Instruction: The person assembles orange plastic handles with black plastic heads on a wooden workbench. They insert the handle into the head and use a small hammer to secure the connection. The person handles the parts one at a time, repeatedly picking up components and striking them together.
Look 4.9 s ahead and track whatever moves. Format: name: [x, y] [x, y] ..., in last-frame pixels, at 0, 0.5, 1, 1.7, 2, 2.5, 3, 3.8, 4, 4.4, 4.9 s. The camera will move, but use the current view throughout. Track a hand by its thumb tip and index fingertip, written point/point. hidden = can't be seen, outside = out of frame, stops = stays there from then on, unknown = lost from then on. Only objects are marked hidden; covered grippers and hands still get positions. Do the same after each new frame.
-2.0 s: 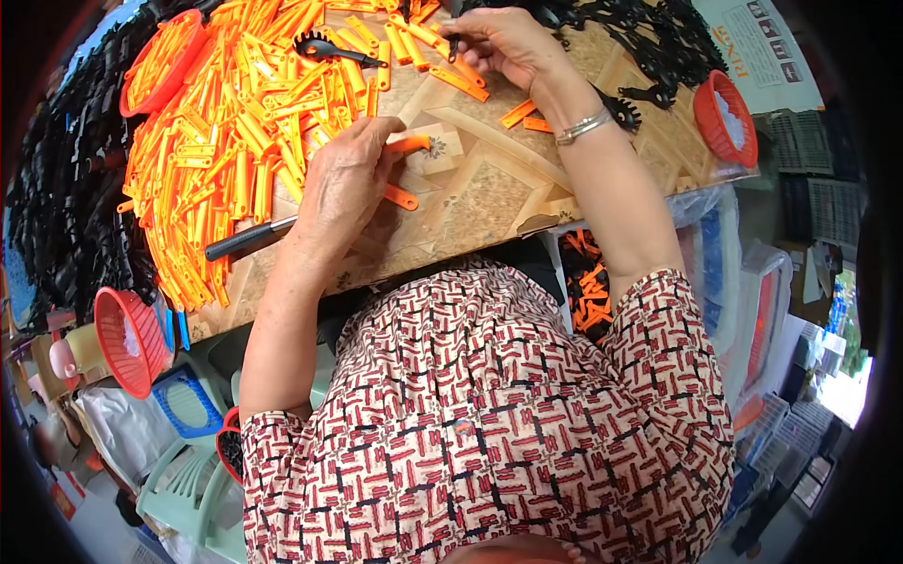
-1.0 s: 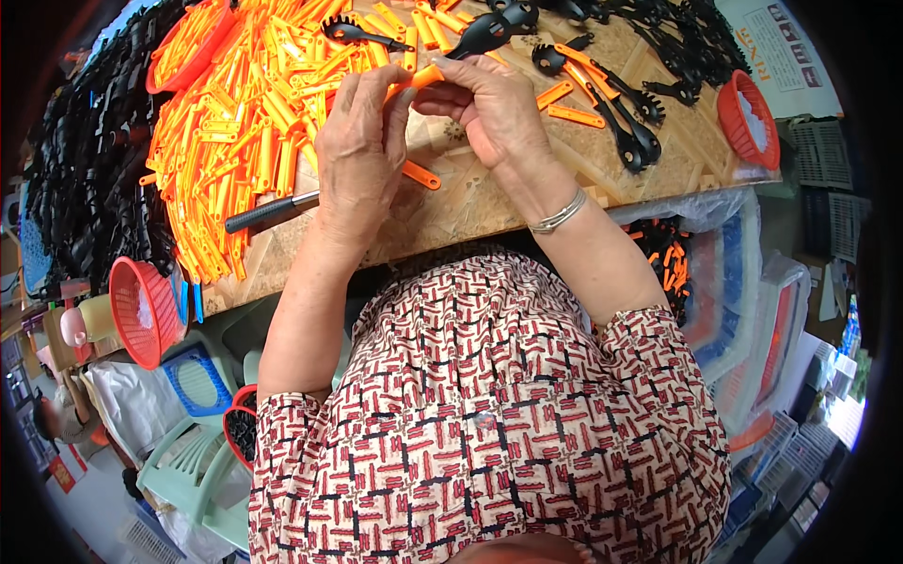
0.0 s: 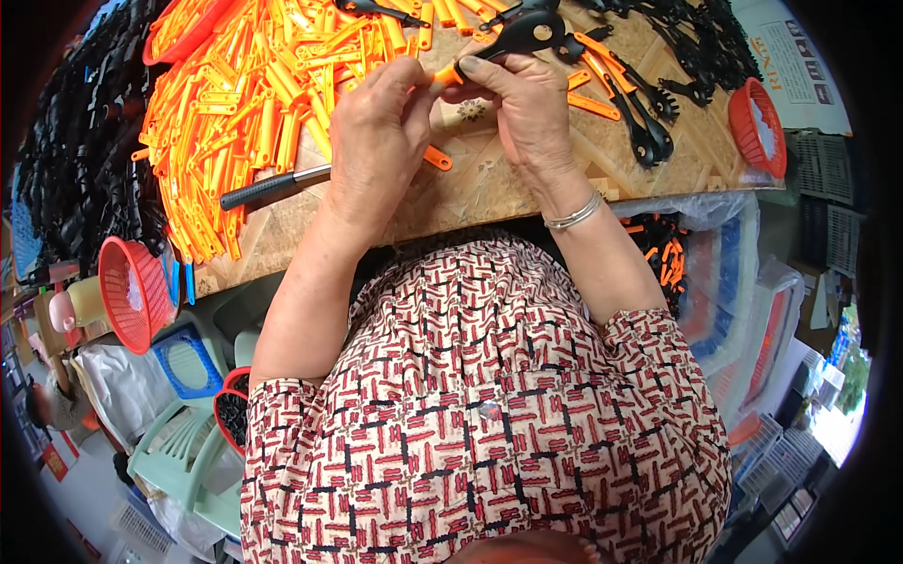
black pasta server head: [516, 38] [538, 63] [537, 62] [535, 63] [533, 72] [525, 94] [504, 138] [527, 192] [532, 191] [516, 206] [543, 205]
orange handle half: [444, 76] [463, 84] [462, 81] [465, 83] [460, 90] [437, 117] [478, 146] [496, 183] [508, 189] [494, 190] [516, 190]
left hand: [430, 87]/[420, 85] [451, 90]/[442, 80] [452, 93]/[444, 80] [447, 95]/[444, 87] [445, 94]/[434, 93] [430, 127]/[433, 111] [454, 154]/[468, 130] [474, 181]/[488, 158] [481, 185]/[495, 161] [473, 196]/[489, 179] [499, 196]/[508, 179]
right hand: [468, 59]/[456, 64] [500, 71]/[488, 74] [499, 72]/[489, 77] [488, 72]/[476, 79] [485, 82]/[471, 85] [509, 169]/[514, 138] [492, 161]/[518, 140] [529, 211]/[509, 195] [536, 203]/[515, 187] [519, 232]/[516, 221] [547, 217]/[551, 203]

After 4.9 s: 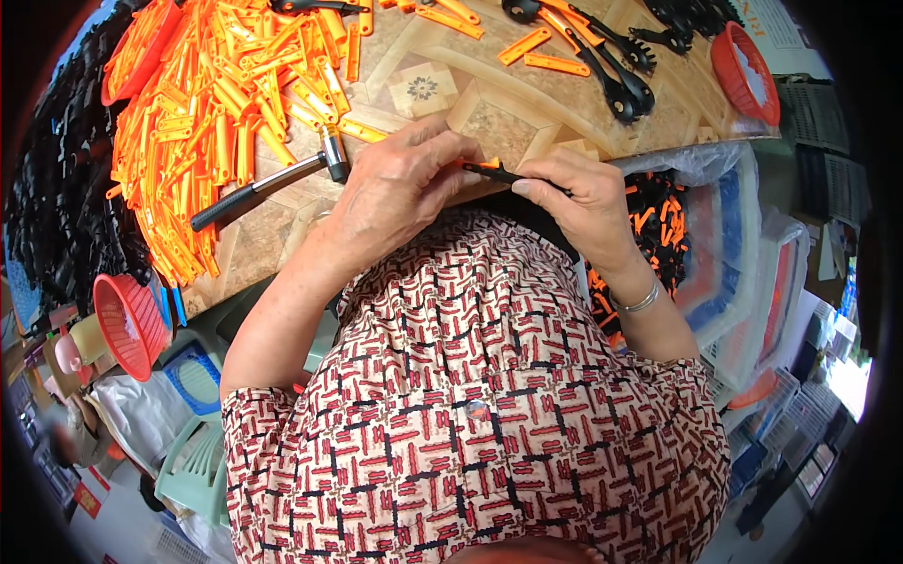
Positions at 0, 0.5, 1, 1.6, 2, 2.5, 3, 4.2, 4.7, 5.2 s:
black pasta server head: [515, 178] [514, 178] [508, 181] [488, 172] [485, 177] [478, 185] [488, 139] [504, 144] [493, 147] [520, 166]
orange handle half: [483, 165] [481, 164] [452, 169] [434, 168] [442, 173] [443, 179] [432, 128] hidden hidden hidden
orange handle half: [353, 52] [353, 52] [353, 52] [353, 52] [353, 52] [353, 52] [342, 59] [458, 132] [468, 131] [477, 132]
small hammer with black grip: [255, 189] [255, 189] [255, 189] [255, 189] [255, 189] [255, 189] [255, 189] [255, 189] [255, 189] [269, 176]
left hand: [464, 174]/[472, 155] [465, 173]/[472, 155] [447, 169]/[442, 149] [425, 178]/[423, 150] [422, 178]/[428, 160] [431, 183]/[430, 168] [335, 47]/[339, 28] [437, 129]/[454, 108] [451, 135]/[463, 127] [262, 194]/[254, 167]
right hand: [521, 190]/[524, 175] [512, 187]/[514, 168] [496, 188]/[497, 175] [484, 174]/[475, 175] [473, 184]/[466, 182] [481, 193]/[480, 181] [520, 158]/[497, 135] [513, 154]/[485, 136] [515, 168]/[484, 136] [534, 181]/[512, 146]

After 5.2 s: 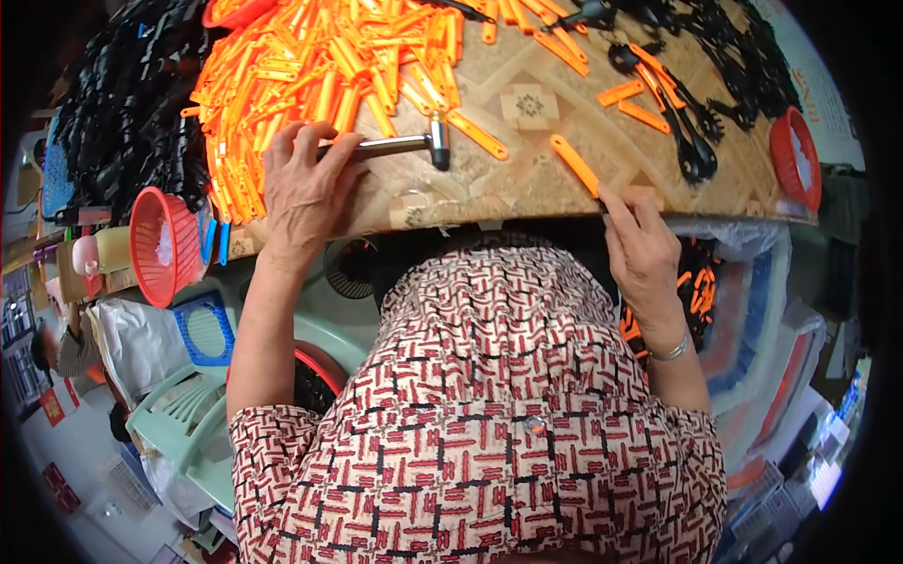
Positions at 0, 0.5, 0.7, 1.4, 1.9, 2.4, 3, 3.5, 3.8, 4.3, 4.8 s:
black pasta server head: [604, 207] [592, 214] [587, 216] [685, 262] hidden hidden hidden hidden hidden hidden hidden
orange handle half: [576, 165] [574, 175] [571, 175] [657, 231] hidden hidden hidden hidden hidden hidden hidden
small hammer with black grip: [360, 148] [518, 210] [543, 209] [455, 135] [470, 161] [341, 139] [336, 147] stops
black pasta server with orange handle: [674, 127] [674, 127] [674, 127] [674, 127] [670, 106] [647, 137] [577, 167] [576, 167] [570, 164] [553, 182] [551, 178]
orange handle half: [477, 135] [477, 135] [477, 135] [477, 135] [477, 135] [477, 135] [515, 120] [537, 141] [541, 143] [552, 170] [536, 146]
left hand: [349, 164]/[350, 134] [494, 219]/[491, 209] [511, 224]/[522, 206] [430, 148]/[445, 154] [451, 167]/[452, 165] [351, 140]/[349, 116] [505, 109]/[499, 79] [521, 130]/[510, 118] [508, 136]/[500, 117] [509, 178]/[512, 164] [542, 126]/[546, 105]
right hand: [612, 223]/[604, 187] [594, 229]/[596, 211] [586, 229]/[594, 211] [679, 262]/[681, 249] [660, 117]/[668, 113] [648, 154]/[654, 137] [576, 185]/[581, 167] [571, 185]/[569, 155] [578, 191]/[559, 158] [554, 196]/[544, 182] [689, 130]/[692, 120]

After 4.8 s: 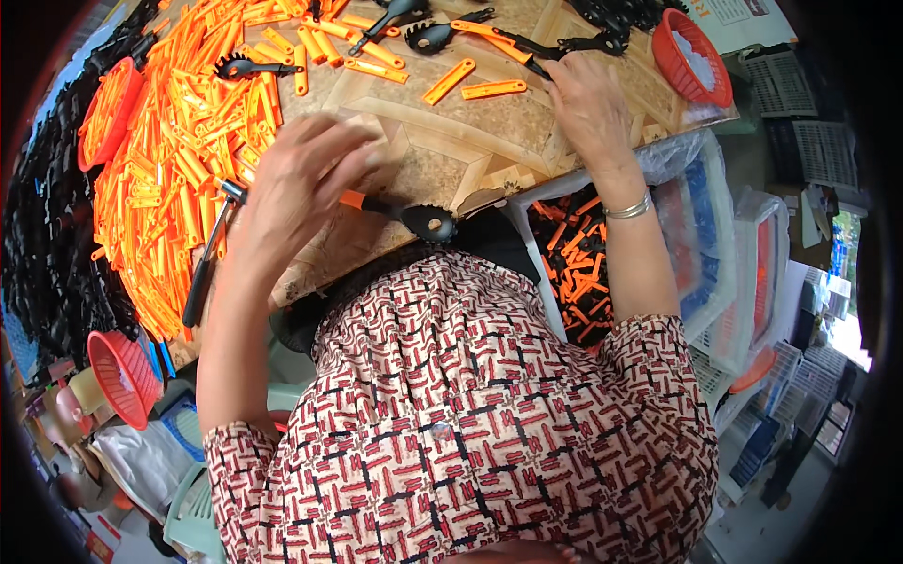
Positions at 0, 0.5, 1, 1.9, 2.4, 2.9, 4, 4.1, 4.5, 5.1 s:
black pasta server with orange handle: [538, 68] [546, 69] [419, 140] [409, 148] [396, 147] [410, 161] stops
orange handle half: [449, 80] [432, 67] [338, 128] [381, 147] [382, 147] [349, 163] stops
black pasta server with orange handle: [529, 44] [529, 44] [529, 44] [529, 44] [529, 44] [532, 19] [518, 16] [528, 20] [386, 105] [411, 98]
orange handle half: [375, 70] [375, 70] [375, 70] [375, 70] [375, 70] [375, 70] [312, 91] [315, 93] [281, 99] [357, 100]
left hand: [367, 158]/[367, 133] [430, 76]/[444, 48] [318, 127]/[323, 115] [370, 152]/[371, 144] [376, 149]/[376, 141] [356, 127]/[356, 113] [311, 85]/[302, 69] [313, 83]/[305, 71] [270, 87]/[263, 81] [342, 92]/[340, 86]
right hand: [548, 81]/[547, 70] [565, 76]/[550, 67] [436, 143]/[429, 126] [429, 147]/[404, 134] [433, 161]/[402, 139] [520, 43]/[517, 28] [515, 18]/[520, 3] [525, 23]/[532, 10] [403, 114]/[410, 106] [412, 108]/[415, 90]

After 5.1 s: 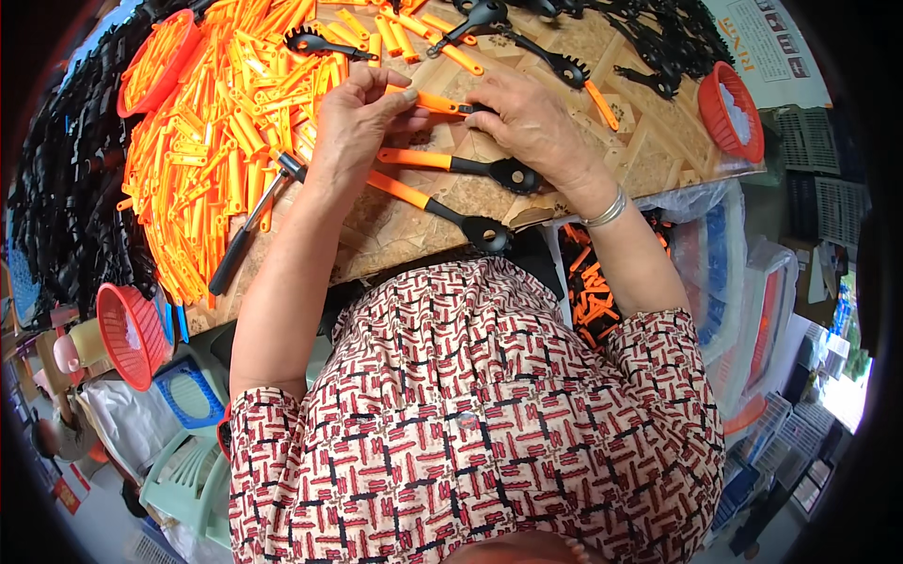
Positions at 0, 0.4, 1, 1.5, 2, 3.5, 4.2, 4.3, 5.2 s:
black pasta server with orange handle: [477, 109] [482, 109] [490, 109] [485, 110] [469, 110] [499, 123] stops
orange handle half: [425, 100] [431, 90] [459, 105] [456, 107] hidden [441, 113] stops
black pasta server head: [477, 20] [477, 20] [477, 20] [477, 20] [477, 20] [543, 44] [515, 28] [505, 27] [468, 66]
orange handle half: [374, 51] [374, 51] [374, 51] [374, 51] [374, 51] [374, 51] [414, 60] [411, 60] [440, 54]
left hand: [410, 90]/[408, 84] [419, 75]/[414, 68] [454, 107]/[461, 97] [441, 109]/[453, 97] [438, 113]/[455, 105] [401, 36]/[403, 25] [408, 62]/[414, 57] [403, 63]/[411, 57] [425, 76]/[440, 54]
right hand: [472, 118]/[477, 102] [473, 118]/[474, 100] [474, 120]/[476, 103] [476, 122]/[473, 100] [464, 115]/[475, 107] [541, 60]/[553, 63] [508, 41]/[496, 38] [498, 46]/[496, 40] [468, 78]/[480, 94]

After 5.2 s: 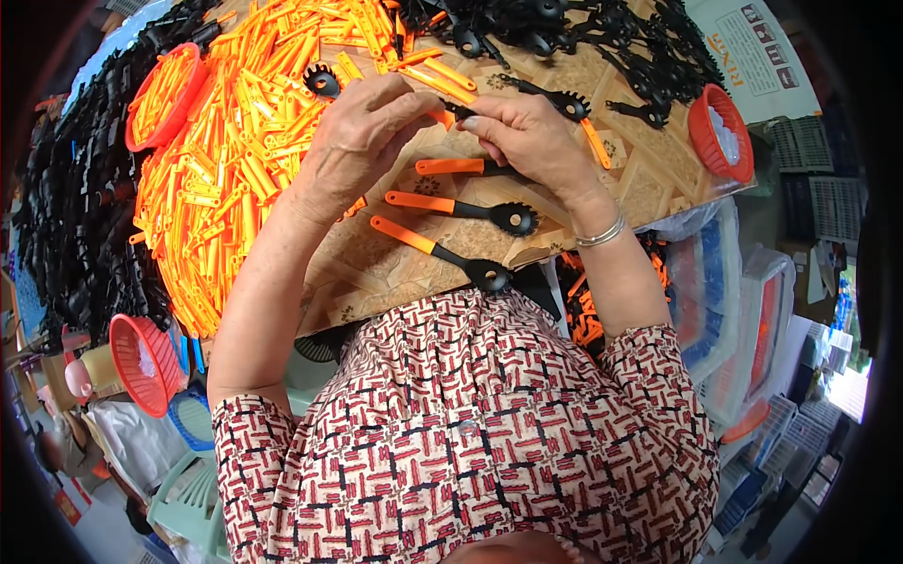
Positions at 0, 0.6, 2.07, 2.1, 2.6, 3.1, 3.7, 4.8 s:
black pasta server head: [466, 114] [463, 142] [430, 150] [429, 150] [418, 136] [422, 164] [455, 141] [508, 134]
orange handle half: [442, 117] [441, 141] [412, 147] [411, 146] [375, 143] [401, 164] [435, 145] [461, 128]
black pasta server head: [325, 83] [325, 83] [325, 83] [325, 83] [325, 83] [325, 83] [325, 83] [324, 55]
left hand: [426, 124]/[440, 104] [425, 144]/[437, 126] [388, 150]/[407, 133] [386, 151]/[405, 133] [363, 153]/[371, 134] [376, 172]/[391, 152] [415, 152]/[419, 123] [329, 59]/[328, 45]
right hand: [466, 123]/[477, 138] [456, 146]/[450, 158] [431, 157]/[426, 163] [429, 158]/[424, 163] [428, 142]/[432, 140] [417, 171]/[423, 189] [473, 139]/[471, 136] [479, 96]/[492, 93]

